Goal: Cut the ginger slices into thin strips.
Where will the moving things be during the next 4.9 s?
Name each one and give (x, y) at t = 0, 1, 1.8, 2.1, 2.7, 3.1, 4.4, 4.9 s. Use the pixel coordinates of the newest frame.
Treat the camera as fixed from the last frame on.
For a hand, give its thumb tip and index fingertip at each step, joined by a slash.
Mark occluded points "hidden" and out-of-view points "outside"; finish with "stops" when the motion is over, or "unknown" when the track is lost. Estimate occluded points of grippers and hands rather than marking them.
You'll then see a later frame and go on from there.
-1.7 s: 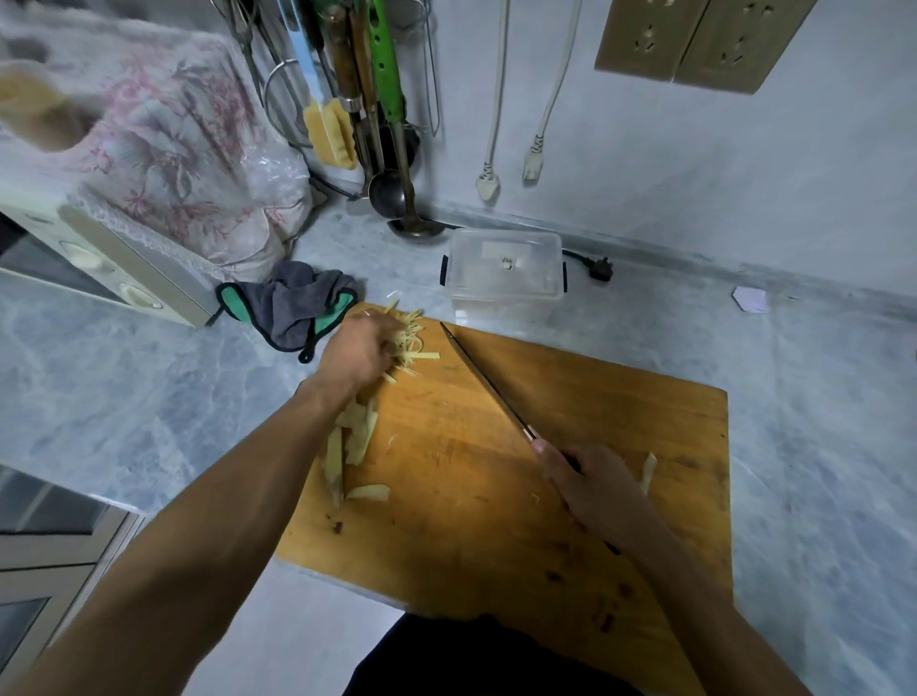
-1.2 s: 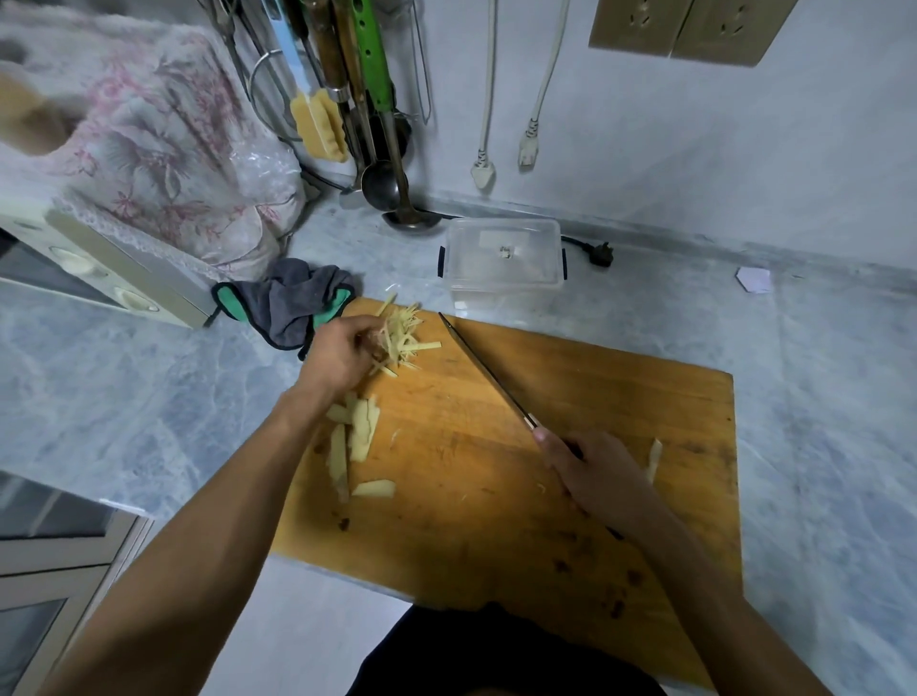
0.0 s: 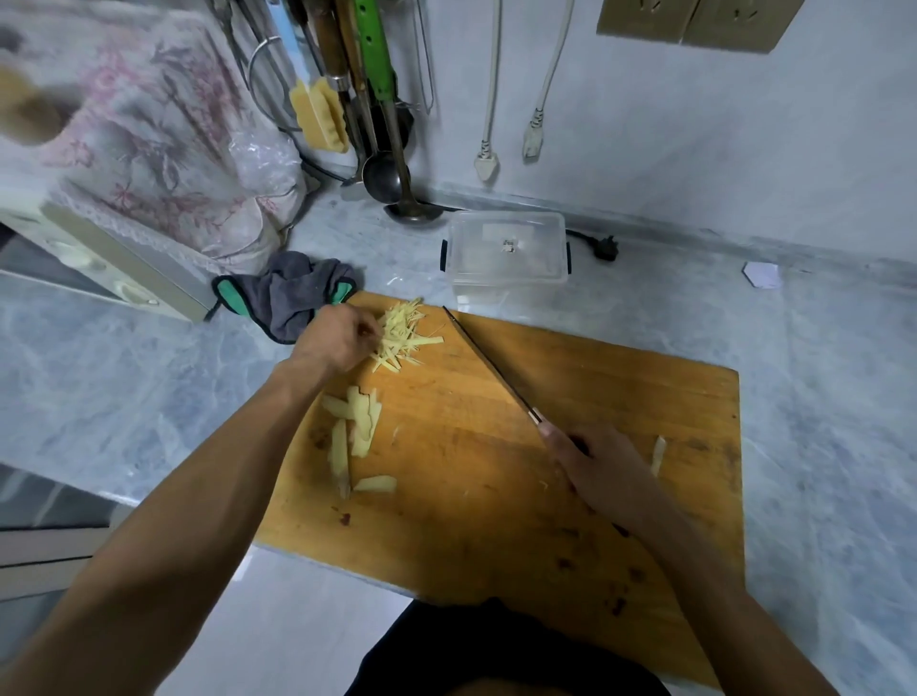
kitchen knife: (516, 395) (516, 404) (513, 411) (499, 419) (489, 449) (505, 454) (522, 457) (527, 456)
broad ginger slice: (360, 420) (360, 420) (360, 420) (360, 420) (360, 420) (380, 422) (509, 550) (509, 550)
tapered ginger slice: (371, 418) (371, 418) (371, 418) (371, 418) (371, 418) hidden (381, 419) (377, 441)
left hand: (374, 338)/(379, 338) (381, 314)/(387, 316) (389, 335)/(392, 352) (365, 442)/(378, 409) (359, 455)/(356, 444) (360, 426)/(363, 429) (370, 435)/(375, 431) (348, 418)/(359, 399)
right hand: (544, 421)/(559, 473) (544, 429)/(562, 486) (539, 439)/(557, 491) (520, 445)/(538, 496) (512, 477)/(543, 523) (532, 487)/(561, 528) (541, 485)/(553, 522) (546, 481)/(556, 516)

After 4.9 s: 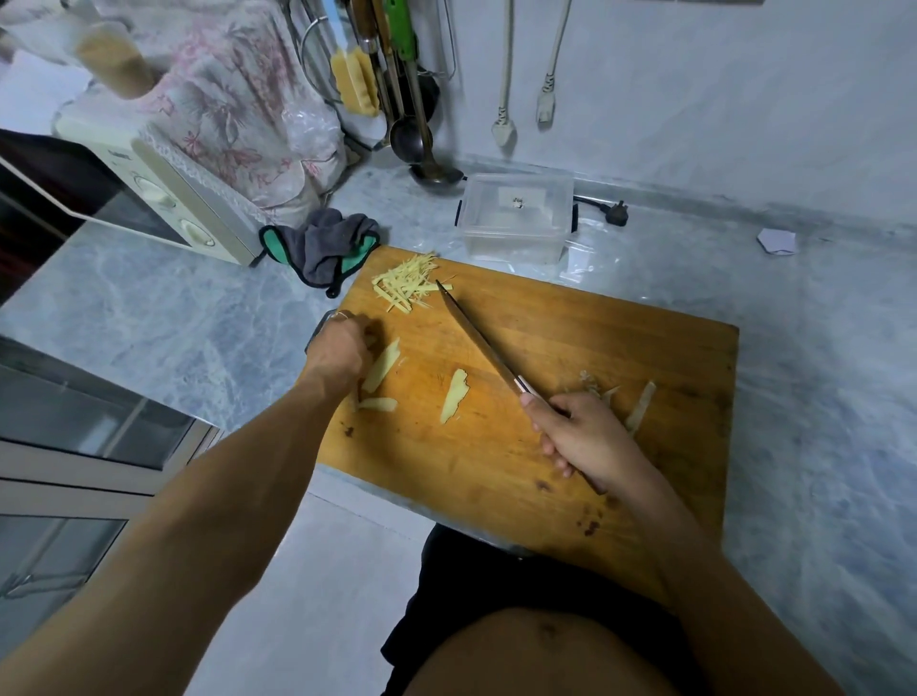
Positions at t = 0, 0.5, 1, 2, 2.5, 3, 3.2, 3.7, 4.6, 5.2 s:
short ginger slice: hidden hidden (424, 371) (463, 394) stops
small ginger slice: (378, 405) (378, 405) (378, 405) (378, 405) (378, 405) (378, 405) (378, 405) (378, 405) (385, 410) (457, 390)
left hand: (359, 347)/(371, 333) (368, 344)/(369, 326) (415, 364)/(418, 355) (383, 415)/(393, 389) (375, 379)/(371, 374) (371, 388)/(368, 382) (381, 392)/(366, 370) (362, 390)/(352, 355) (383, 410)/(380, 404) (466, 394)/(460, 411)

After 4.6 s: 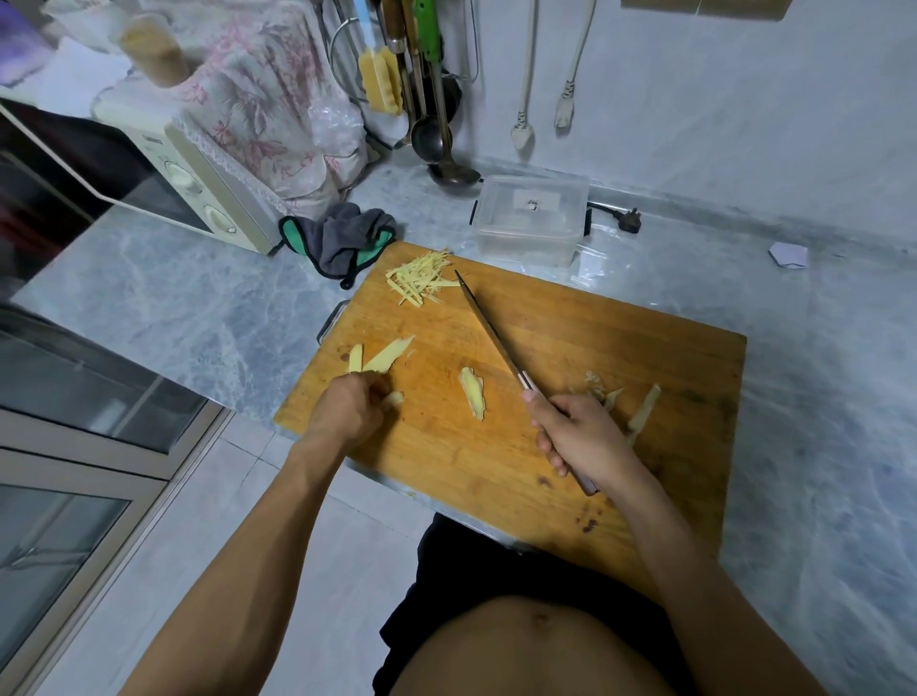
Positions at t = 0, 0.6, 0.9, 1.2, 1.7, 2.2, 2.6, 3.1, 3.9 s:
kitchen knife: (516, 370) (525, 370) (528, 378) (516, 395) (518, 398) (518, 395) (490, 403) (487, 412) (477, 422)
broad ginger slice: (473, 395) (473, 395) (482, 395) (483, 394) (488, 394) (480, 402) (480, 409) (481, 419) hidden
short ginger slice: (470, 386) (470, 386) (475, 387) (474, 385) (478, 386) (473, 398) (470, 407) (472, 414) hidden
small ginger slice: (393, 399) (464, 382) (469, 385) (470, 386) (474, 383) (469, 398) hidden hidden hidden
left hand: (391, 398)/(388, 392) (473, 387)/(465, 403) (473, 385)/(466, 403) (472, 393)/(470, 406) (477, 389)/(477, 406) (457, 410)/(459, 397) (450, 433)/(461, 410) (449, 442)/(462, 416) (458, 437)/(468, 429)
right hand: (523, 390)/(531, 432) (532, 383)/(538, 425) (539, 390)/(545, 434) (531, 402)/(541, 448) (535, 399)/(544, 448) (539, 393)/(571, 448) (515, 408)/(559, 444) (507, 413)/(557, 456) (500, 427)/(551, 469)

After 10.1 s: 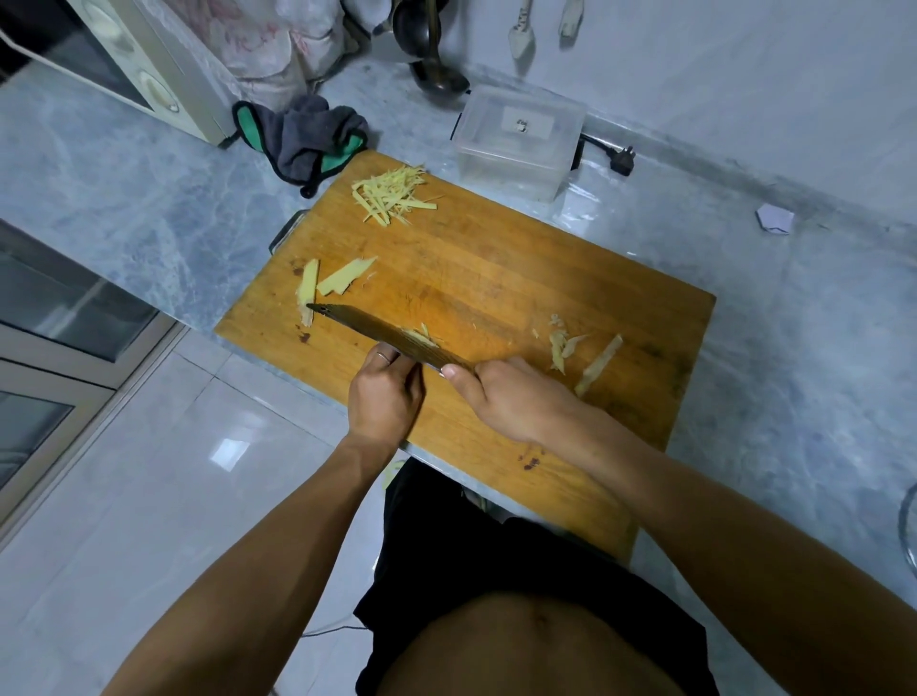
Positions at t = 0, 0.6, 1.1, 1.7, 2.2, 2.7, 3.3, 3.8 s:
right hand: (446, 361)/(486, 409) (449, 354)/(500, 400) (448, 359)/(494, 407) (446, 362)/(492, 406) (454, 357)/(496, 412) (452, 360)/(491, 403) (460, 354)/(504, 402) (463, 360)/(503, 407)

